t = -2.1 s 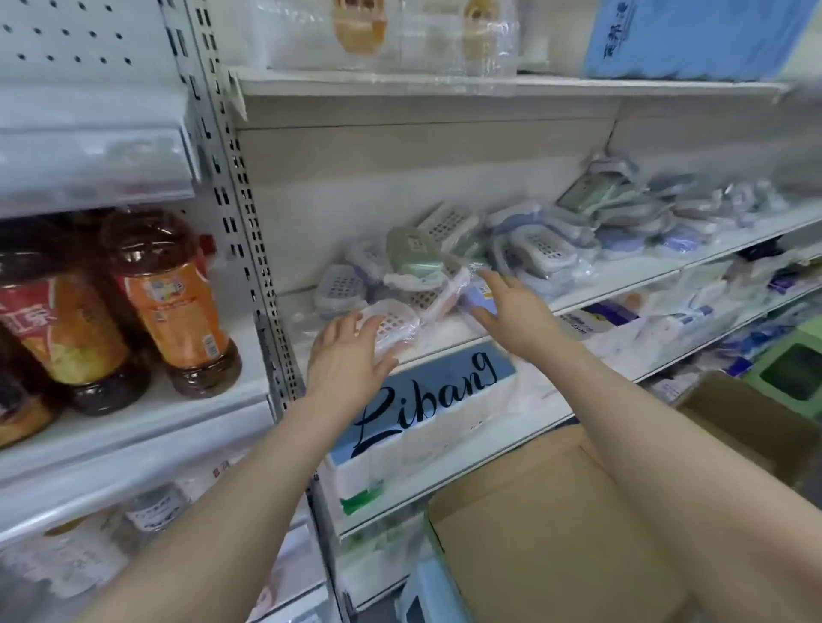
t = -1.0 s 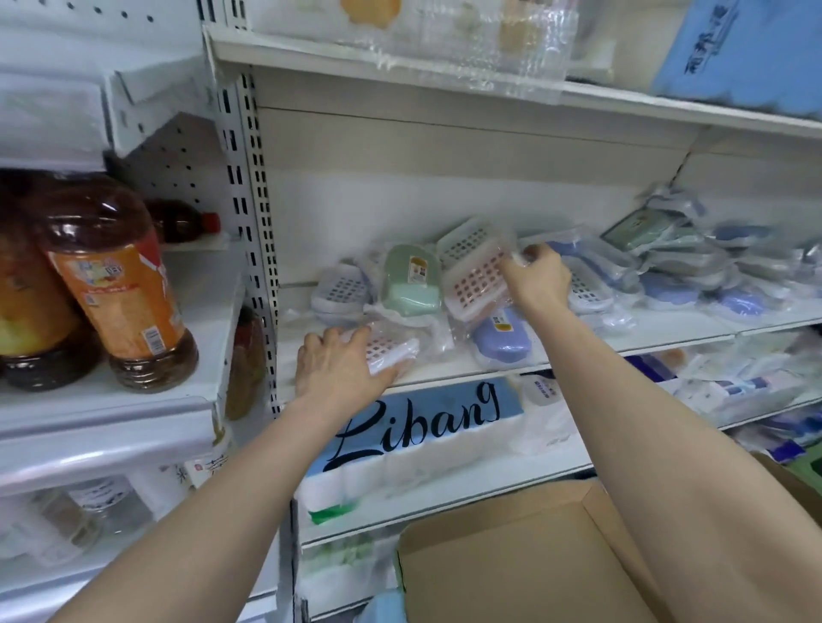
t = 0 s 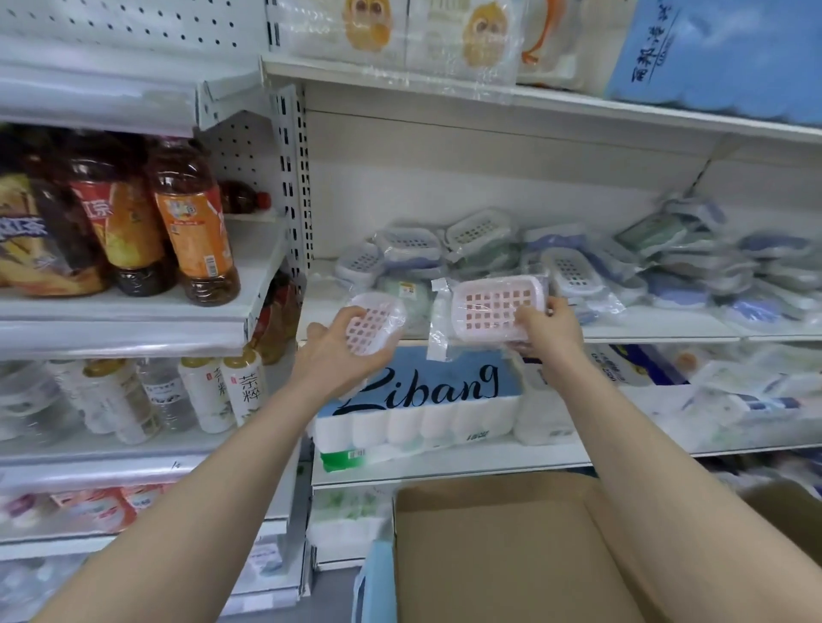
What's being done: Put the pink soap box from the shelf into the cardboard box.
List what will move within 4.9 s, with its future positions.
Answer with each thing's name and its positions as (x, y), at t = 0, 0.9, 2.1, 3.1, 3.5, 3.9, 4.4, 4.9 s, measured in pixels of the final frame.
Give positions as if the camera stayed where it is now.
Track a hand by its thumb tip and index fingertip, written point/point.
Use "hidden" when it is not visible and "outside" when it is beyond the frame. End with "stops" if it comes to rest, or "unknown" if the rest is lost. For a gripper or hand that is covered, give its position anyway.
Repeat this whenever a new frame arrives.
pink soap box: (374, 322) (714, 557) outside (806, 521) (772, 537) (774, 543) (817, 544) outside
pink soap box: (497, 310) outside outside outside (774, 538) (762, 538) stops
left hand: (398, 345)/(367, 311) (644, 514)/(677, 485) outside (798, 518)/(781, 496) (768, 532)/(750, 513) (766, 539)/(750, 518) (807, 527)/(782, 536) outside/(818, 526)
right hand: (521, 310)/(528, 303) outside outside outside (790, 521)/(792, 529) (784, 528)/(781, 520) (821, 550)/(813, 534) outside/(811, 539)

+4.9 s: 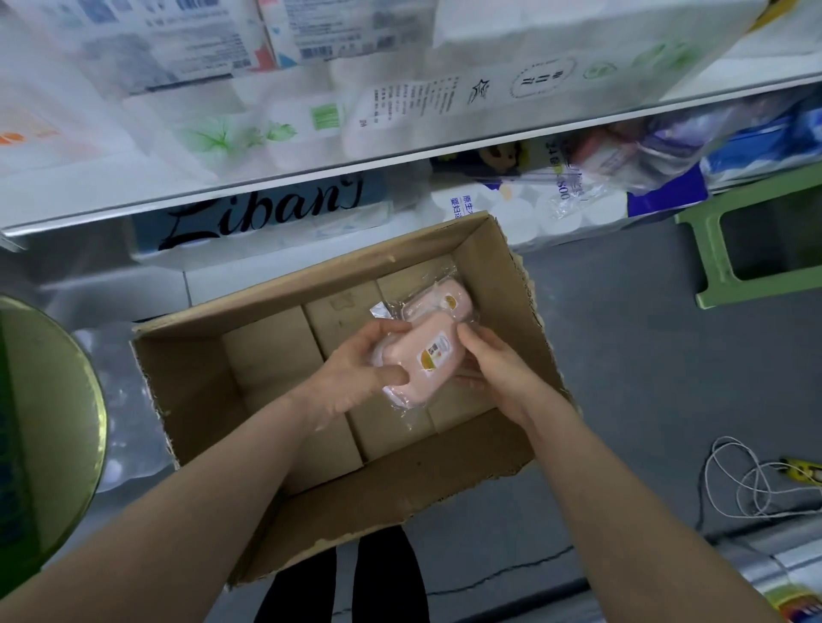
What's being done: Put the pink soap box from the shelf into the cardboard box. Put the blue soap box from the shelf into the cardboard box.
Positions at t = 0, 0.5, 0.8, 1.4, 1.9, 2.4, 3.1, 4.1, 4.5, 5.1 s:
pink soap box: (423, 357) (449, 353) (438, 358) (431, 351) (433, 378) (433, 378) hidden hidden hidden hidden
left hand: (409, 382)/(415, 331) (340, 326)/(353, 262) (332, 320)/(334, 252) (325, 318)/(332, 248) (153, 345)/(144, 227) unknown
right hand: (454, 328)/(451, 326) (460, 348)/(468, 358) (457, 346)/(462, 348) (462, 331)/(470, 316) (443, 290)/(437, 156) unknown

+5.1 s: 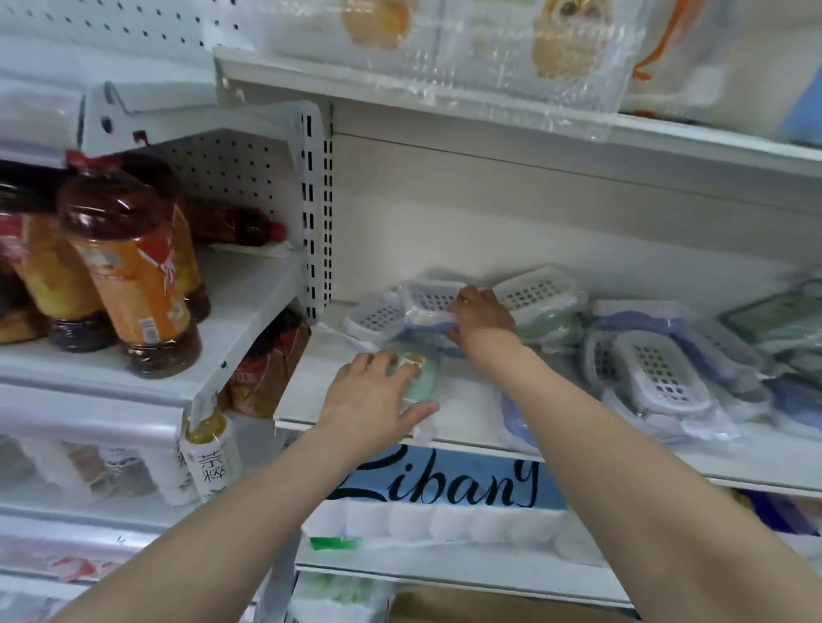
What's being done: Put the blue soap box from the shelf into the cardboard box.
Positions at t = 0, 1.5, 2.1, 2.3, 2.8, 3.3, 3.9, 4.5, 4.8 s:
blue soap box: (378, 317) (588, 467) outside outside outside outside outside outside outside
blue soap box: (434, 304) (673, 416) outside outside outside outside stops
left hand: (431, 398)/(416, 362) (560, 477)/(559, 474) outside outside outside outside outside outside outside
right hand: (455, 326)/(454, 307) (725, 485)/(747, 428) outside outside outside outside outside outside outside

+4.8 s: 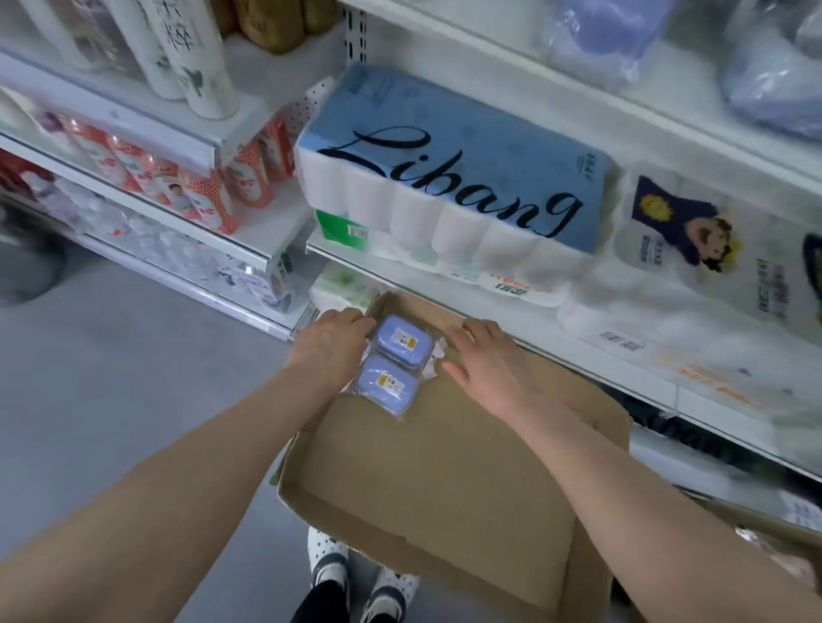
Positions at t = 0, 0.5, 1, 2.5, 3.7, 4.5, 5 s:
blue soap box: (610, 26) (610, 26) (610, 26) outside (439, 381) (418, 349) (418, 349)
green soap box: outside outside outside outside (356, 420) (454, 424) (583, 434)
left hand: (358, 342)/(366, 328) (421, 192)/(435, 159) outside outside (357, 456)/(334, 400) (441, 454)/(447, 399) (504, 429)/(523, 397)
right hand: (449, 371)/(455, 342) (570, 232)/(578, 175) outside outside (435, 389)/(447, 364) (463, 414)/(466, 402) (601, 436)/(613, 433)

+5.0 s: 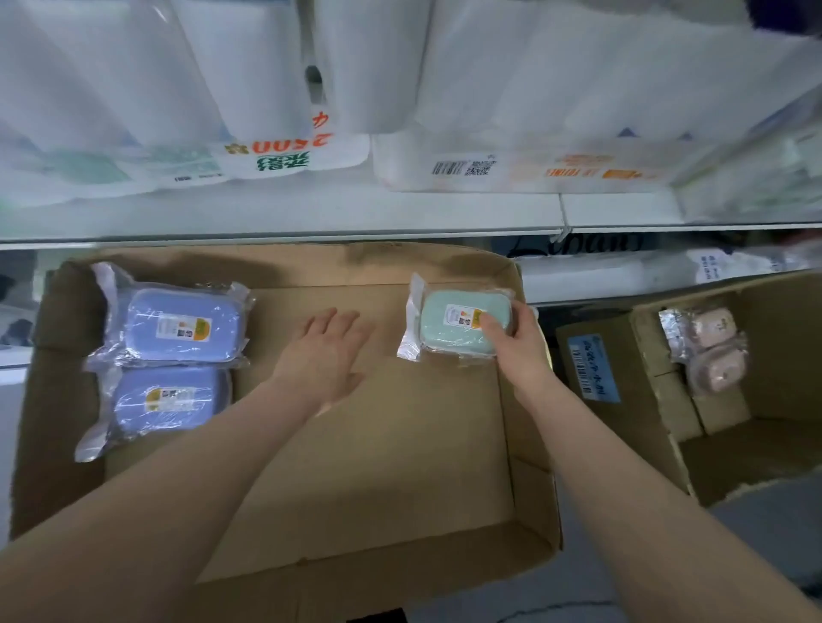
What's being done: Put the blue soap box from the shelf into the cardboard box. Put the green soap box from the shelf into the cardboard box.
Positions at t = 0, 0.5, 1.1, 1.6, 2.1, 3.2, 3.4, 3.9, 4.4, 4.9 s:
green soap box: (464, 321) (446, 315) stops
left hand: (363, 369)/(371, 313) (363, 350)/(365, 305) (303, 364)/(310, 297) unknown
right hand: (483, 314)/(500, 299) (456, 322)/(468, 291) (440, 329)/(437, 278) unknown

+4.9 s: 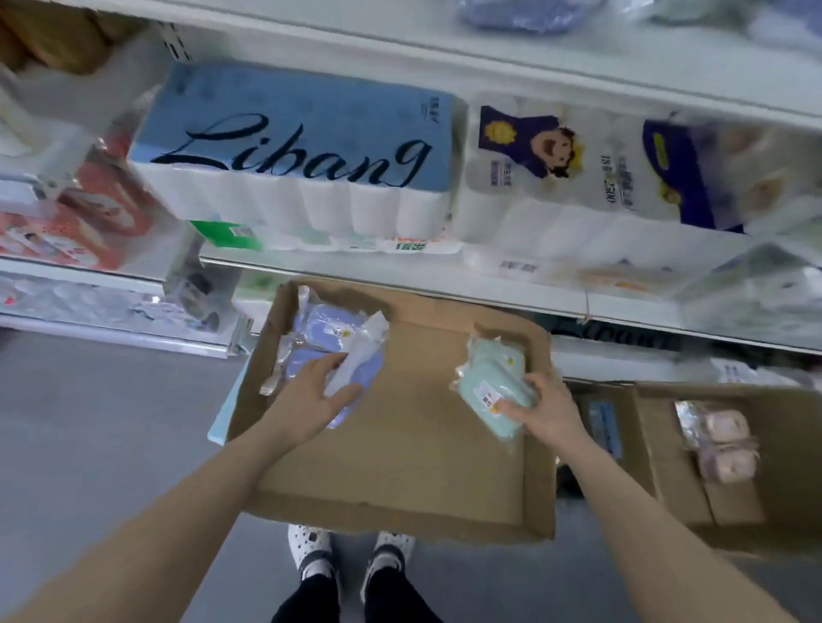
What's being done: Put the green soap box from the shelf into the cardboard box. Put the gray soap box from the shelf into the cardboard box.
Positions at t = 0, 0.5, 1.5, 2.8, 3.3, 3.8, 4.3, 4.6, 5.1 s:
green soap box: (496, 394) (486, 407) (483, 418) (483, 418) (483, 418) hidden hidden hidden hidden
blue soap box: (353, 372) (380, 409) (325, 422) (225, 453) (225, 453) hidden hidden hidden hidden
left hand: (362, 386)/(352, 359) (388, 409)/(381, 394) (296, 394)/(296, 385) (230, 342)/(244, 306) (287, 63)/outside outside outside outside (431, 50)/outside
right hand: (492, 406)/(513, 381) (496, 411)/(499, 387) (352, 439)/(365, 412) (355, 363)/(365, 335) (525, 92)/outside outside outside outside outside

